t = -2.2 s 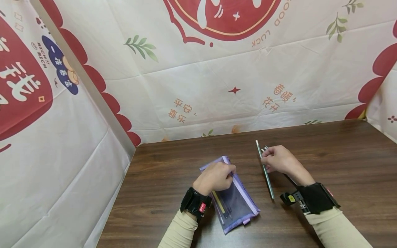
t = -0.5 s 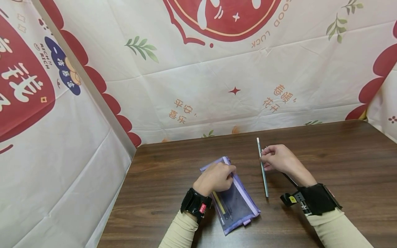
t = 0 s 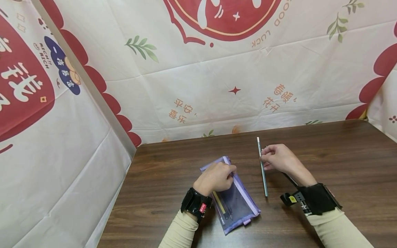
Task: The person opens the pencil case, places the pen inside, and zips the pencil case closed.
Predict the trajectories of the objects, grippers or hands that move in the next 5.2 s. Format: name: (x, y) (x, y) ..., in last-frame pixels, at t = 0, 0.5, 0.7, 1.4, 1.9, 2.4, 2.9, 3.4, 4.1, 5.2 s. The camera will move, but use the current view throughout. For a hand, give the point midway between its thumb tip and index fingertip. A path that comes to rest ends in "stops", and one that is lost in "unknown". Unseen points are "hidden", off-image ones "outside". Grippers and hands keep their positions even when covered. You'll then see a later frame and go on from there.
teal striped pencil: (262, 168) (261, 167) (260, 167) (258, 167) (256, 169) (254, 171) (250, 173) (248, 174) (245, 177) (241, 181)
right hand: (268, 157) (266, 156) (266, 155) (264, 155) (261, 157) (259, 159) (256, 161) (253, 164) (250, 167) (246, 171)

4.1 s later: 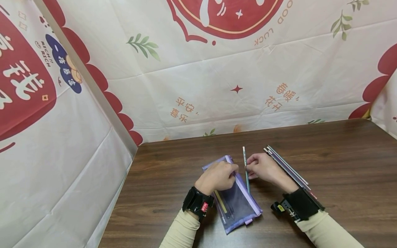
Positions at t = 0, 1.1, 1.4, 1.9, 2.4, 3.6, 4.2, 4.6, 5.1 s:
teal striped pencil: (247, 176) (243, 180) (242, 182) (241, 183) (241, 189) (245, 186) (247, 185) (246, 183) (243, 185)
right hand: (252, 166) (248, 171) (248, 172) (246, 173) (247, 173) (251, 180) (251, 179) (250, 175) (247, 176)

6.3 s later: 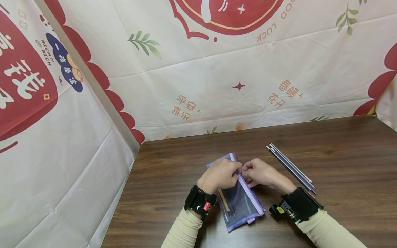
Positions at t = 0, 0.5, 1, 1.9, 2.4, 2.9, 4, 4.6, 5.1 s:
purple mesh pencil case: (236, 194) (236, 193) (236, 193) (239, 186) (236, 182) stops
teal striped pencil: (243, 189) (235, 193) stops
dark striped pencil: hidden hidden hidden hidden hidden (290, 168) (284, 169) (274, 164) (270, 157)
left hand: (241, 174) (241, 174) (242, 172) (237, 166) (232, 163) (230, 162) (230, 165) (232, 167) (232, 168)
right hand: (248, 175) (249, 174) (255, 169) (261, 164) (274, 158) (288, 157) (291, 167) (278, 161) (276, 152)

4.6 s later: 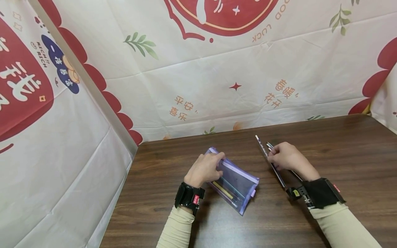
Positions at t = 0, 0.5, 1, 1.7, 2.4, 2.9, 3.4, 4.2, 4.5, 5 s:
dark striped pencil: (271, 163) (267, 156) (264, 152) (254, 149) (248, 153) (244, 156) (241, 161) (238, 169) (237, 170) (236, 172)
right hand: (275, 160) (273, 152) (271, 147) (261, 146) (256, 150) (251, 154) (247, 159) (243, 165) (243, 166) (243, 168)

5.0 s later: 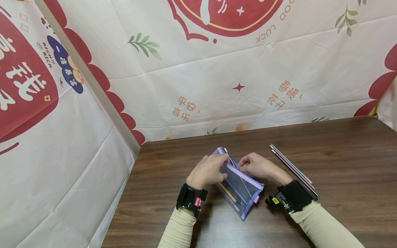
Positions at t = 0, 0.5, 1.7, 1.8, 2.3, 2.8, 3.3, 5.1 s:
purple mesh pencil case: (237, 183) (237, 184) (237, 184) (237, 184) (237, 184) (237, 184) (237, 183) (225, 168)
left hand: (233, 170) (234, 170) (233, 170) (233, 170) (233, 170) (233, 170) (233, 170) (216, 169)
right hand: (246, 170) (246, 170) (247, 170) (248, 169) (250, 170) (258, 167) (279, 157) (294, 163)

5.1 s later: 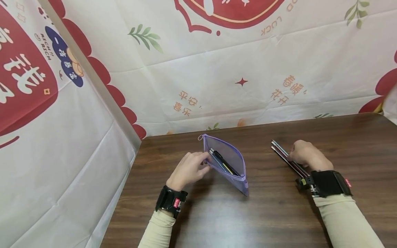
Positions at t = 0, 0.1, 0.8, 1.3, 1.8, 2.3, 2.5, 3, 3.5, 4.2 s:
light blue pencil: (290, 157) (289, 157) (288, 151) (273, 141) (259, 136) (251, 136) (251, 136) (248, 136) (244, 139) (240, 144)
right hand: (296, 160) (297, 159) (295, 149) (279, 141) (263, 135) (256, 137) (256, 136) (253, 137) (250, 141) (246, 146)

